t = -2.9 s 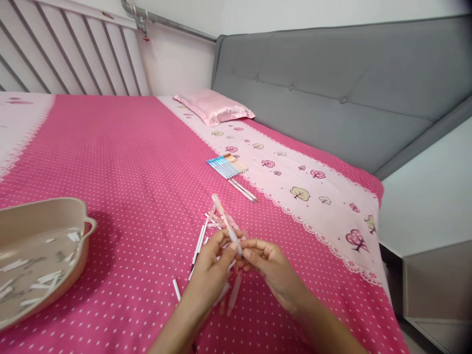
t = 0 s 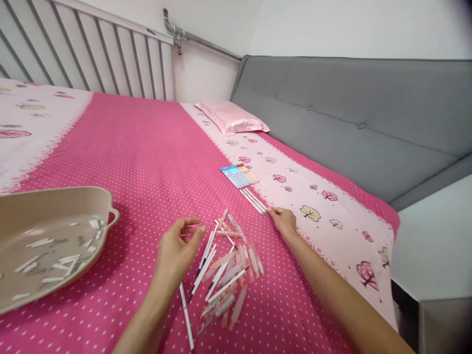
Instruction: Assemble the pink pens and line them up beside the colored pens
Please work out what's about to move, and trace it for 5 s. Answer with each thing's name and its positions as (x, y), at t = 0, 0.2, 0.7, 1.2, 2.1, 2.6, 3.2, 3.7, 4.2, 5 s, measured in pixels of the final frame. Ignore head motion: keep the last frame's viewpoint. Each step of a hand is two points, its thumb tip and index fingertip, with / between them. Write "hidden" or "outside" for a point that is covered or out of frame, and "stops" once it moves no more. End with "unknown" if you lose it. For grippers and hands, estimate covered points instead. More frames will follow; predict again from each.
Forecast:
left hand: (208, 226)/(200, 224) (199, 222)/(190, 220) (207, 224)/(197, 217) outside outside outside outside (190, 245)/(184, 241) (207, 258)/(205, 251) (212, 260)/(212, 255)
right hand: (269, 208)/(269, 209) (279, 212)/(283, 206) (344, 250)/(347, 241) (362, 274)/(372, 261) (314, 293)/(320, 267) unknown

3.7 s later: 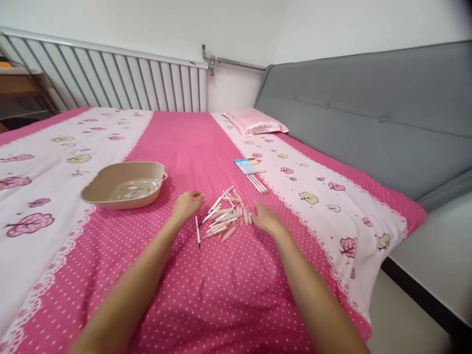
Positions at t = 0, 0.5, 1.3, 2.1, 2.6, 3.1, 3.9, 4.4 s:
white pen refill: hidden (227, 223) (227, 223) (230, 224) (249, 199) (260, 191) (262, 194) (263, 196)
left hand: (202, 195)/(200, 197) (212, 207)/(213, 206) (216, 209)/(217, 209) (224, 216)/(227, 217) (218, 205)/(220, 206) (229, 211)/(231, 208) (232, 214)/(234, 212) (233, 216)/(235, 214)
right hand: (250, 212)/(252, 203) (252, 210)/(250, 203) (251, 211)/(249, 205) (239, 219)/(238, 219) (258, 206)/(256, 205) (253, 204)/(250, 204) (253, 205)/(277, 181) (253, 205)/(278, 181)

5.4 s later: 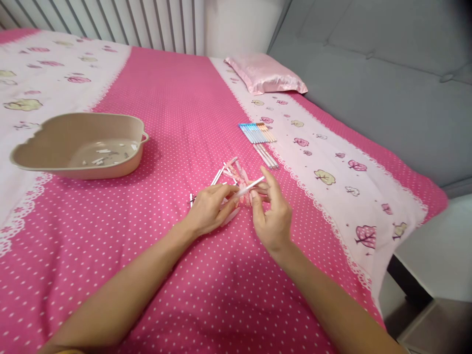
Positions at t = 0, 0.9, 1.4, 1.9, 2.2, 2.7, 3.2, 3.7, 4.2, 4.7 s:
white pen refill: (249, 186) (200, 164) (197, 163) (197, 163) (199, 163) (220, 171) (225, 176) (230, 183) (231, 186) hidden
pale pink pen grip section: (239, 194) (203, 171) (199, 170) (199, 170) (200, 170) (219, 179) (219, 184) (220, 188) (219, 193) (219, 195)
pink pen barrel: hidden (214, 213) (214, 213) (217, 213) (216, 211) (250, 196) (262, 184) (273, 185) (270, 185) (264, 189)
left hand: (238, 201)/(238, 196) (204, 178)/(208, 174) (201, 177)/(204, 173) (202, 177)/(205, 173) (202, 177)/(205, 173) (218, 188)/(221, 185) (218, 188)/(222, 185) (218, 191)/(225, 186) (221, 191)/(227, 187) (225, 194)/(230, 189)
right hand: (257, 192)/(260, 165) (242, 203)/(233, 192) (219, 221)/(213, 216) (226, 213)/(223, 208) (228, 210)/(225, 206) (247, 195)/(245, 192) (258, 189)/(262, 178) (274, 186)/(271, 182) (271, 187)/(269, 184) (266, 187)/(268, 183)

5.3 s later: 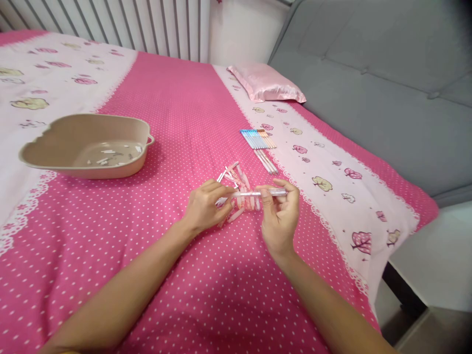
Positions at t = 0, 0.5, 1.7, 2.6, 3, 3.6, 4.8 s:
pale pink pen grip section: (224, 199) (226, 199) (237, 213) (242, 207) stops
pink pen barrel: (264, 194) (263, 194) (259, 187) stops
left hand: (230, 198)/(236, 194) (231, 199)/(237, 195) (237, 213)/(247, 216) (242, 219)/(245, 216) (244, 221)/(245, 216) (244, 219)/(245, 215) (243, 224)/(244, 218)
right hand: (264, 191)/(273, 181) (263, 192)/(273, 181) (255, 191)/(254, 182) (254, 191)/(255, 181) (253, 191)/(256, 183) (254, 191)/(256, 188) (250, 194)/(256, 188)

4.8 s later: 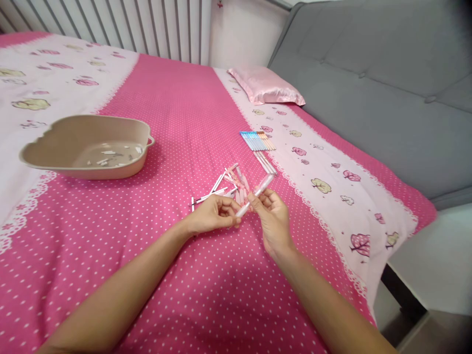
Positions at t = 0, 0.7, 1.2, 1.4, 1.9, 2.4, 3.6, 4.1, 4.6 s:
left hand: (243, 225)/(243, 220) (238, 215)/(241, 220) (240, 216)/(242, 220) (236, 214)/(242, 218) (240, 216)/(243, 219) (234, 214)/(242, 220) (238, 218)/(241, 219) stops

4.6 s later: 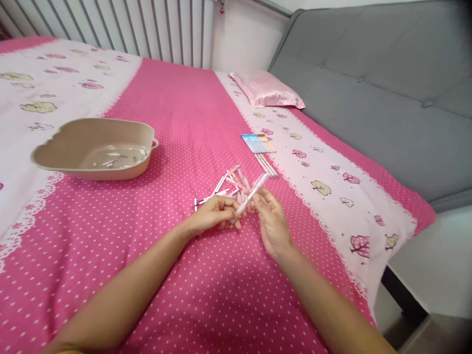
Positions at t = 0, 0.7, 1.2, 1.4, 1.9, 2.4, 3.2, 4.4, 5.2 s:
pale pink pen grip section: (240, 209) (243, 209) (242, 214) (242, 215) (243, 210) (243, 208) (236, 210) (232, 196) (250, 186)
pink pen barrel: (257, 187) (258, 187) (260, 190) (258, 189) (259, 189) (259, 185) (247, 181) (221, 169) (235, 160)
left hand: (243, 216)/(244, 219) (246, 221)/(245, 218) (245, 217)/(250, 220) (245, 216)/(252, 221) (245, 222)/(245, 220) (247, 224)/(248, 219) (245, 203)/(248, 212) (235, 192)/(235, 189) (228, 186)/(224, 180)
right hand: (254, 194)/(252, 188) (249, 198)/(255, 190) (253, 197)/(253, 184) (250, 200)/(251, 183) (249, 199)/(252, 185) (246, 200)/(247, 185) (245, 196)/(246, 182) (233, 206)/(232, 206) (256, 189)/(253, 190)

